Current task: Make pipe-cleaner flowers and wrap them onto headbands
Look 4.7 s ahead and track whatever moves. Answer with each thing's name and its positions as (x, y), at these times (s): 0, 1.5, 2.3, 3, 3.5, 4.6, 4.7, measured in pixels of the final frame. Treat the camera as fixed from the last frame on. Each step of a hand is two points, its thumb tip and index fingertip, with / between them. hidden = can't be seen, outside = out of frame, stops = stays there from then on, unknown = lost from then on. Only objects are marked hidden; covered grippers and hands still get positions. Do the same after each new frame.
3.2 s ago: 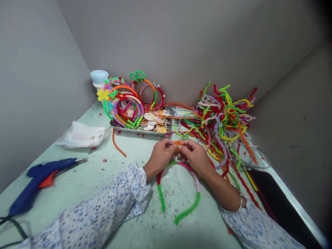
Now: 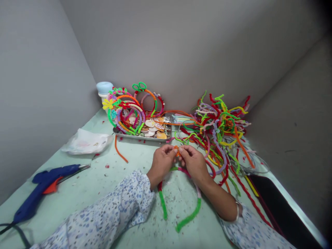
right hand: (179, 147)/(178, 149) (184, 145)/(181, 147) (181, 147)/(179, 150) (181, 149)/(179, 149) (182, 153)/(178, 152) stops

